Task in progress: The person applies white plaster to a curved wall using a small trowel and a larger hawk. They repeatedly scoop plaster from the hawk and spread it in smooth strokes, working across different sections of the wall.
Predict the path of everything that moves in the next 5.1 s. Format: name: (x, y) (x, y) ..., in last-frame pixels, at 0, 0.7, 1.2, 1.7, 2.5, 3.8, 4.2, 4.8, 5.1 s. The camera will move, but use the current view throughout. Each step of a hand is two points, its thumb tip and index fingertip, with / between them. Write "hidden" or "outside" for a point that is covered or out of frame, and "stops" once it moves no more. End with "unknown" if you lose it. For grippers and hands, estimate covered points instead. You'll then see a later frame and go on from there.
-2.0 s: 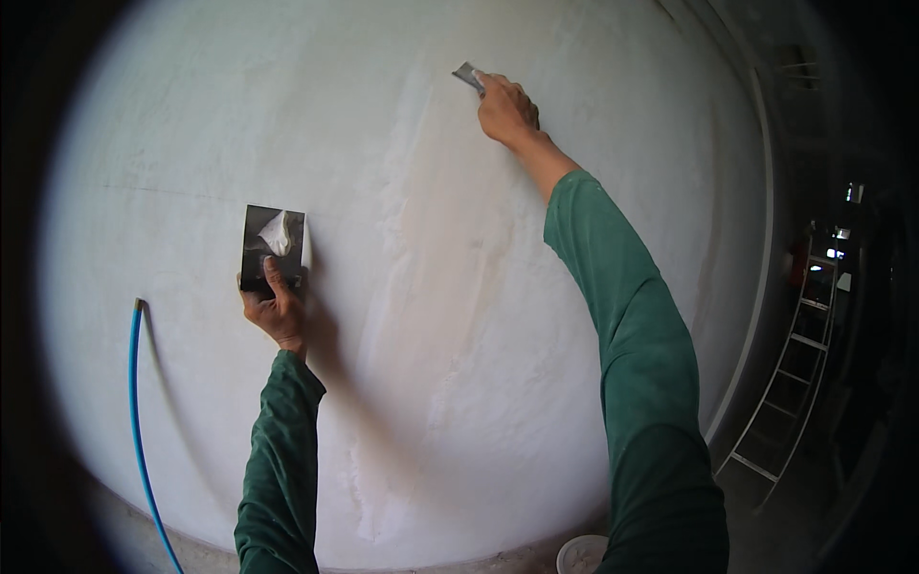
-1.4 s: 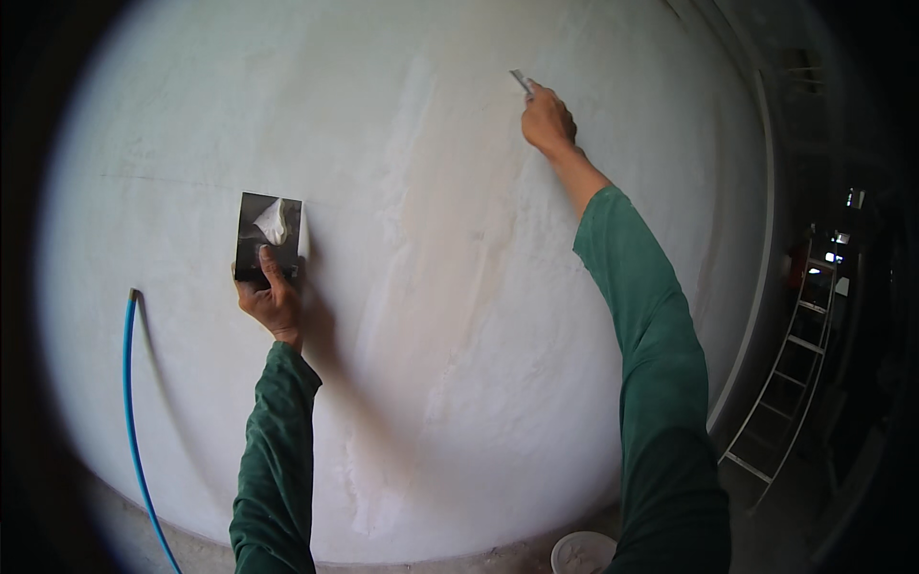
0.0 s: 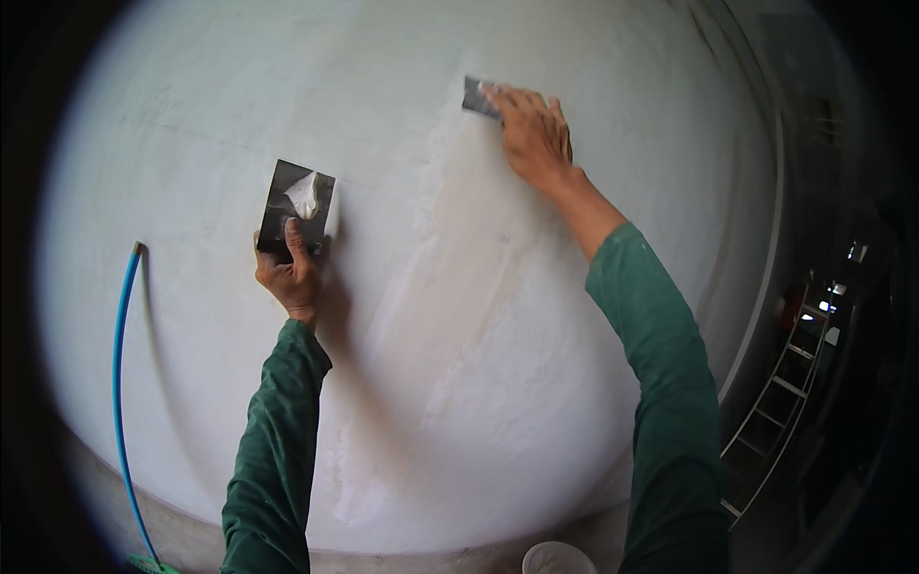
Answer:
plaster-speckled metal scraper: (488, 99) (492, 59) (446, 226) (517, 43) (439, 239) (531, 59) (511, 81) (430, 334) (589, 119)
right hand: (511, 124)/(488, 92) (510, 66)/(488, 52) (471, 231)/(430, 216) (537, 54)/(520, 33) (450, 255)/(429, 220) (547, 79)/(527, 53) (533, 98)/(508, 72) (455, 329)/(426, 295) (583, 134)/(590, 119)

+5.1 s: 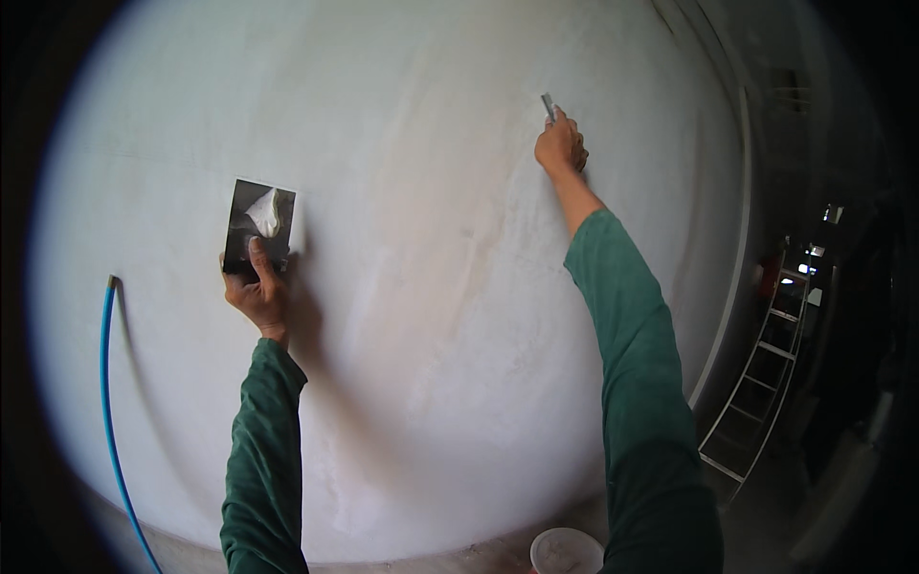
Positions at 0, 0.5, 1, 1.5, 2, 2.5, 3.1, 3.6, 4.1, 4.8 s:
flat metal plaster scraper: (260, 227) (259, 227) (259, 225) (259, 223) (253, 226) (418, 459) (440, 533) (454, 540) (306, 486) (215, 516)
plaster-speckled metal scraper: (550, 109) (445, 76) (506, 88) (424, 264) (477, 411) (514, 435) (495, 535) (492, 553) (542, 396) (423, 359)
left hand: (254, 239)/(254, 245) (251, 238)/(253, 243) (254, 236)/(253, 243) (253, 234)/(251, 236) (247, 235)/(242, 230) (410, 473)/(400, 451) (442, 546)/(428, 534) (441, 563)/(460, 543) (323, 509)/(300, 496) (245, 543)/(222, 527)
right hand: (545, 124)/(551, 109) (456, 97)/(452, 72) (511, 103)/(508, 85) (438, 280)/(411, 249) (486, 432)/(477, 406) (520, 446)/(513, 439) (508, 528)/(495, 526) (511, 545)/(488, 544) (546, 403)/(536, 393) (428, 367)/(408, 339)

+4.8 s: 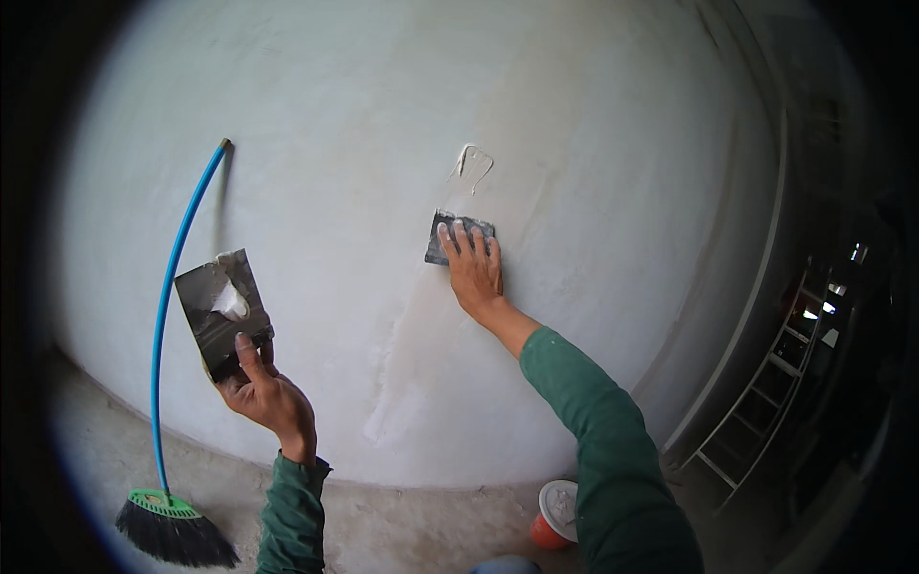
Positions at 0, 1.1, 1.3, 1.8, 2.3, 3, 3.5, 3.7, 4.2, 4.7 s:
plaster-speckled metal scraper: (459, 240) (469, 207) (455, 263) (451, 290) (490, 171) (408, 380) (498, 196) (504, 240) (466, 250) (492, 138)
right hand: (462, 248)/(449, 219) (481, 221)/(461, 197) (458, 274)/(438, 253) (458, 303)/(437, 280) (507, 182)/(487, 159) (416, 381)/(399, 356) (500, 219)/(489, 185) (510, 255)/(502, 225) (480, 252)/(464, 223) (498, 162)/(499, 130)

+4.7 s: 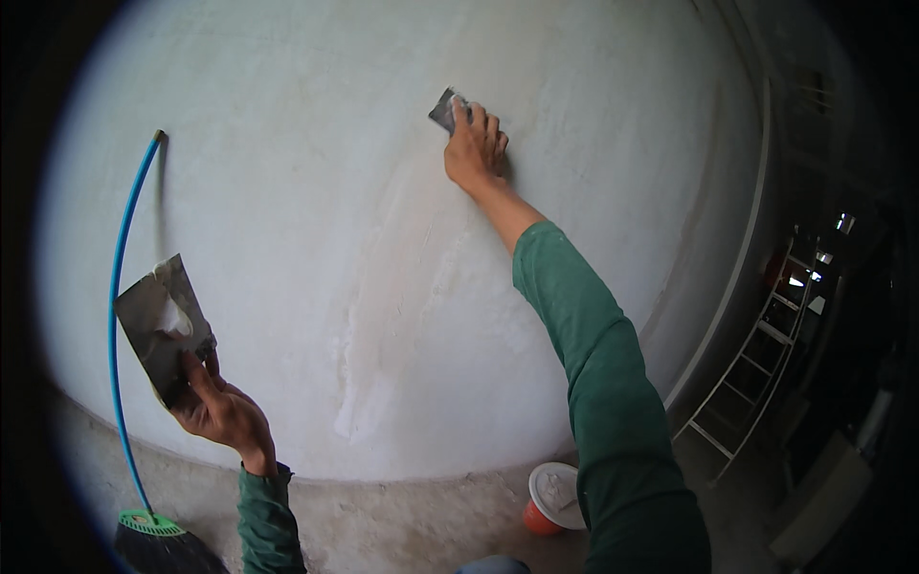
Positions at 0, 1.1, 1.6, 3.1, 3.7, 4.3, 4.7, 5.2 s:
flat metal plaster scraper: (165, 329) (156, 328) (158, 327) (175, 315) (342, 336) (241, 319) (229, 318) (224, 317)
plaster-speckled metal scraper: (452, 113) (425, 253) (480, 195) (411, 313) (380, 390) (472, 194) (446, 232) (427, 249)
left hand: (188, 362)/(162, 346) (183, 365)/(153, 350) (183, 365)/(155, 349) (197, 354)/(179, 337) (335, 378)/(326, 344) (250, 351)/(227, 328) (237, 346)/(215, 325) (233, 348)/(208, 327)
right hand: (460, 140)/(459, 105) (433, 266)/(407, 238) (491, 221)/(462, 190) (415, 329)/(410, 296) (400, 375)/(383, 370) (475, 217)/(481, 188) (454, 254)/(448, 222) (431, 266)/(419, 233)

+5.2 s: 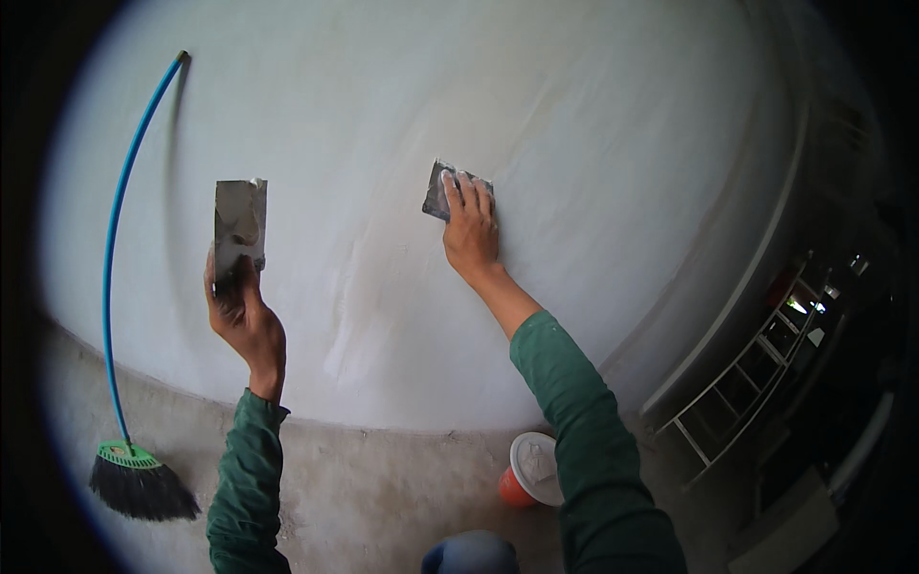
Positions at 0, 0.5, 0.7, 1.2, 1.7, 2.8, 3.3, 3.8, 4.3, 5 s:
plaster-speckled metal scraper: (455, 194) (469, 214) (555, 83) (569, 91) (511, 107) (559, 103) (459, 181) (471, 144) (478, 111) (447, 208)
left hand: (245, 267)/(221, 243) (241, 269)/(218, 244) (241, 271)/(220, 248) (240, 276)/(217, 254) (241, 277)/(218, 254) (237, 281)/(210, 259) stops
right hand: (457, 212)/(449, 177) (473, 236)/(471, 204) (554, 107)/(558, 76) (558, 113)/(568, 88) (519, 131)/(517, 98) (550, 129)/(560, 101) (463, 204)/(452, 164) (474, 171)/(464, 139) (488, 128)/(467, 96) (449, 230)/(444, 198)

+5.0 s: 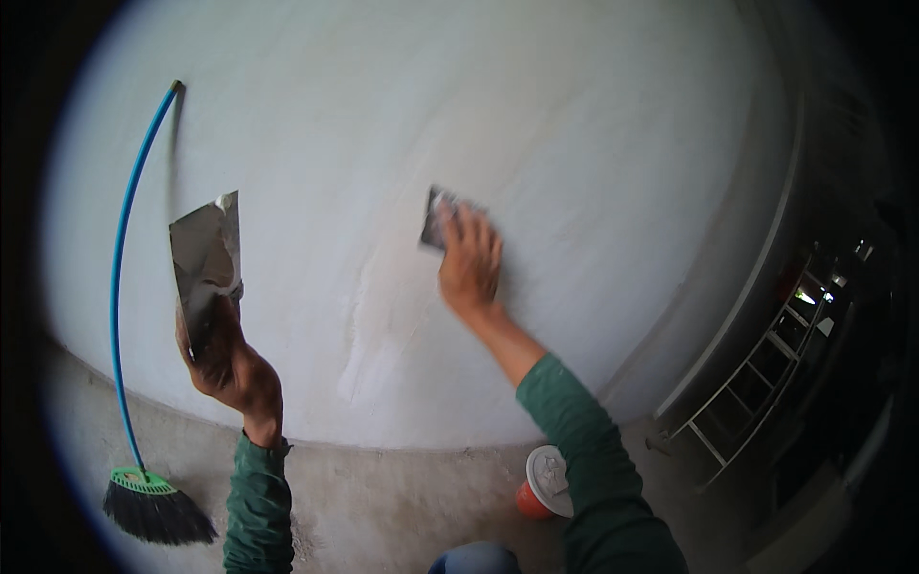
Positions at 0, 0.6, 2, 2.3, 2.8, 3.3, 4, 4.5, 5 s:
flat metal plaster scraper: (207, 268) (206, 271) (436, 321) (445, 332) (429, 358) (306, 285) (275, 265) (263, 262) (266, 259)
plaster-speckled metal scraper: (449, 221) (509, 137) (494, 378) (492, 399) (600, 337) (504, 210) (495, 203) (454, 300) (388, 381)
left hand: (224, 317)/(191, 294) (221, 315)/(194, 295) (429, 357)/(421, 323) (442, 379)/(422, 322) (417, 390)/(418, 353) (307, 319)/(293, 299) (281, 302)/(260, 280) (268, 296)/(247, 280) (274, 292)/(253, 279)
right hand: (453, 245)/(446, 210) (520, 160)/(514, 126) (493, 379)/(486, 367) (510, 400)/(496, 382) (613, 345)/(605, 327) (511, 229)/(499, 201) (504, 222)/(496, 193) (457, 315)/(448, 286) (397, 393)/(387, 370)

